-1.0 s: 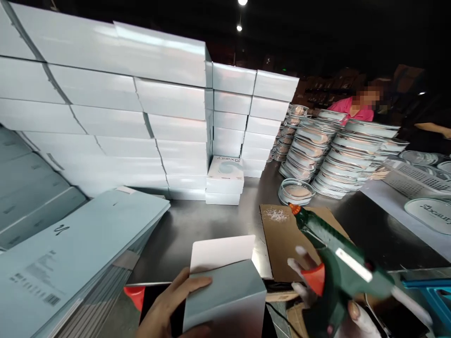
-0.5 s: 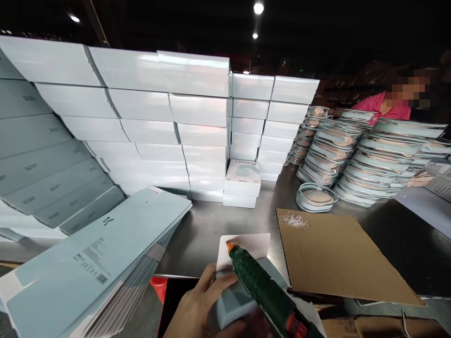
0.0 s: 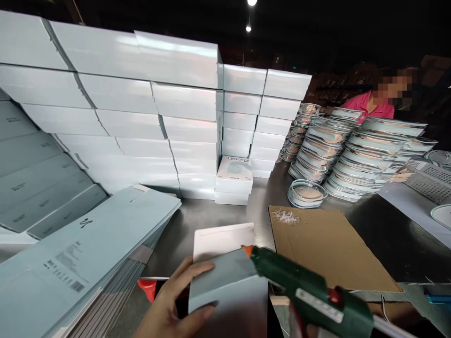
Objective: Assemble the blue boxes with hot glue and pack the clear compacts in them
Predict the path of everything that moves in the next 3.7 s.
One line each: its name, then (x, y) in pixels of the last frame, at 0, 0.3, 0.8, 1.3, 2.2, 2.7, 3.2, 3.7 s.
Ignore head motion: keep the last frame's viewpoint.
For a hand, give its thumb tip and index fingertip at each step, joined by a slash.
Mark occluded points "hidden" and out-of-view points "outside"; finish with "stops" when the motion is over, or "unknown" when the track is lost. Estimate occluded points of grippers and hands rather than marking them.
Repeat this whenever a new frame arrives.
green hot glue gun: (335, 258) (330, 254) (327, 251) stops
light blue cardboard box: (227, 286) (229, 297) (231, 305) (229, 316) (245, 267) (244, 257) (244, 248) (239, 242)
clear round compact: (307, 192) (307, 192) (307, 192) (307, 192) (301, 191) (296, 187) (276, 207) (242, 241)
left hand: (208, 303)/(209, 268) (199, 324)/(208, 281) (201, 312)/(195, 281) (202, 320)/(205, 303) (200, 289)/(209, 240) unknown

